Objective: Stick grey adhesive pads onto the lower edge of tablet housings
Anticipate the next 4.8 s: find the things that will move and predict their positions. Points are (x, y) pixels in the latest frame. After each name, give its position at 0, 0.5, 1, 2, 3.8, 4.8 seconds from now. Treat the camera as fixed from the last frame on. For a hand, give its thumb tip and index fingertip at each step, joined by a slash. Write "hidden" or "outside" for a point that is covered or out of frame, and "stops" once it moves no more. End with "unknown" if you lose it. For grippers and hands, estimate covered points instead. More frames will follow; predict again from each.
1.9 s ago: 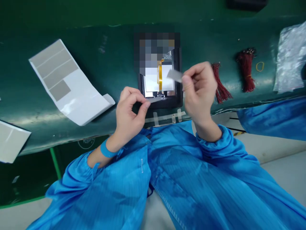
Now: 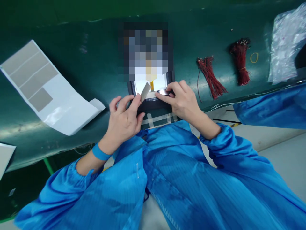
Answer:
grey adhesive pad: (145, 91) (152, 95) (132, 68) (182, 49) hidden (178, 89)
thin red wire: (198, 84) (198, 78) (198, 71) (223, 76) (163, 98) hidden
left hand: (144, 115)/(143, 96) (150, 116)/(156, 97) (147, 107)/(135, 79) (190, 90)/(178, 65) unknown
right hand: (168, 97)/(156, 96) (197, 72)/(198, 74) (194, 75)/(193, 78) (217, 75)/(201, 79) (168, 96)/(168, 99) (169, 96)/(166, 94)

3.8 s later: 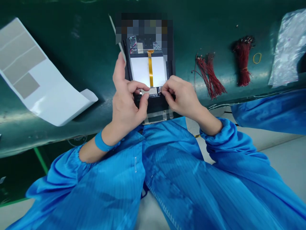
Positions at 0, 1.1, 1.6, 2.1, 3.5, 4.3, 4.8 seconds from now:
open tablet housing in black tray: (149, 63) (149, 63) (149, 63) (156, 62) outside stops
open tablet housing in black tray: hidden hidden outside outside outside outside (131, 75)
grey adhesive pad: hidden (175, 85) (154, 23) outside outside (21, 86) (135, 102)
right hand: (165, 91)/(164, 95) (166, 92)/(163, 90) (173, 81)/(170, 73) (173, 83)/(168, 78) outside outside (144, 107)/(141, 92)

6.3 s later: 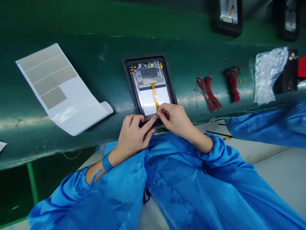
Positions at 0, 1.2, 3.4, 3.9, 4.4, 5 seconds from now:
thin red wire: (197, 95) (197, 95) (210, 90) (202, 86) (195, 90) (179, 113)
left hand: (152, 128)/(155, 117) (150, 127)/(151, 115) (10, 35)/outside outside (131, 106)/(129, 100) (174, 111)/(169, 112)
right hand: (160, 113)/(160, 117) (168, 118)/(162, 113) (210, 86)/(206, 85) (204, 86)/(204, 79) (190, 91)/(188, 92) (175, 111)/(176, 114)

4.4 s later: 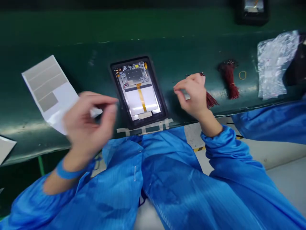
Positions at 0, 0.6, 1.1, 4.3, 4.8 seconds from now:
thin red wire: (175, 88) (155, 111) (148, 116) hidden hidden
left hand: (110, 107)/(107, 101) (157, 110)/(152, 111) (138, 119)/(140, 117) unknown
right hand: (176, 89)/(174, 90) (157, 110)/(160, 113) (158, 114)/(157, 118) (28, 31)/(28, 25) (32, 36)/(37, 39)

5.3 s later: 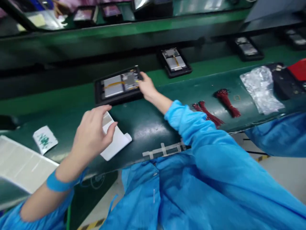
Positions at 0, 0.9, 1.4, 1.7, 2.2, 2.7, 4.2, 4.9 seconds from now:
open tablet housing in black tray: (120, 86) (162, 116) stops
white backing sheet with grey pads: (114, 137) (118, 139) (116, 147) (117, 152) (122, 156) (122, 155) (104, 133) (104, 133)
grey adhesive pad: hidden hidden hidden hidden hidden hidden (140, 140) (175, 124)
left hand: (116, 126)/(109, 110) (117, 166)/(111, 151) (110, 169)/(67, 156) (114, 170)/(80, 152) (106, 155)/(112, 160) (108, 154)/(112, 155) (132, 145)/(130, 139) (159, 149)/(145, 135)
right hand: (136, 80)/(132, 77) (124, 146)/(120, 134) (106, 155)/(106, 156) (113, 155)/(110, 155) (113, 153)/(115, 152) (116, 151)/(118, 154) (146, 134)/(149, 136) (177, 124)/(181, 125)

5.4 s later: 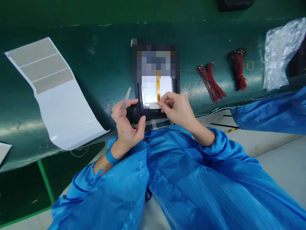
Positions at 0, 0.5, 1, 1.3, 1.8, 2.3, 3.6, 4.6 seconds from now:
grey adhesive pad: (126, 98) (149, 100) (151, 98) (151, 101) (149, 108) (133, 91) (153, 89) hidden
thin red wire: (191, 72) (191, 72) (191, 72) (191, 72) (191, 72) (187, 72) (165, 107) hidden
left hand: (146, 120)/(129, 102) (152, 124)/(152, 106) (153, 120)/(151, 104) (153, 123)/(152, 104) (147, 125)/(152, 109) (145, 113)/(135, 93) (160, 115)/(150, 93) unknown
right hand: (158, 104)/(162, 107) (160, 104)/(161, 108) (161, 104)/(161, 106) (163, 110)/(158, 106) (176, 106)/(171, 102) (183, 70)/(181, 75) (167, 107)/(166, 110) (174, 106)/(170, 104)

